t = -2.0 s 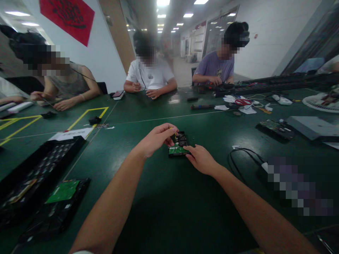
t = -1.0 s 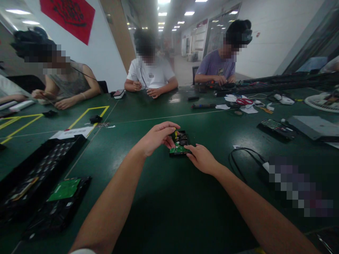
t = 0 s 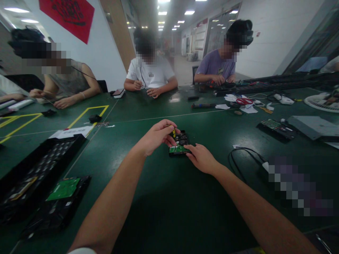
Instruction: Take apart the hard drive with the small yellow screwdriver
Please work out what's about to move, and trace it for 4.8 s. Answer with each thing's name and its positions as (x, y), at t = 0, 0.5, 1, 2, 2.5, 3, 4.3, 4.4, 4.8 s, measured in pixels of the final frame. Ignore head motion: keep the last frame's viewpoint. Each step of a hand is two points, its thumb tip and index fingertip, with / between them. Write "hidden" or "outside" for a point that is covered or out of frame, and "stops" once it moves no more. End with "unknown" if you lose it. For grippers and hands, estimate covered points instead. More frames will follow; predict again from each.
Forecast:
left hand: (177, 126)/(177, 127) (179, 128)/(180, 131) (177, 127)/(175, 127) (176, 129)/(176, 131) (175, 129)/(178, 130) (177, 129)/(177, 134) (181, 133)/(182, 134) (181, 133)/(181, 134) (178, 129)/(177, 127)

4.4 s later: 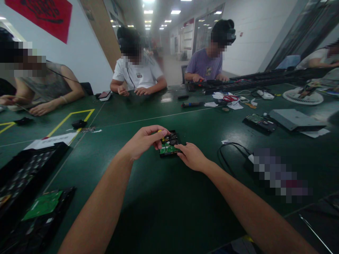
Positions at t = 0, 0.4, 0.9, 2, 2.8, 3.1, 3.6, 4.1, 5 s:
left hand: (167, 133)/(169, 134) (164, 129)/(165, 128) (164, 129)/(166, 130) (162, 127)/(164, 127) (163, 128)/(165, 128) (164, 127)/(166, 132) (163, 127)/(161, 129) (163, 128)/(166, 128) (165, 129)/(166, 130)

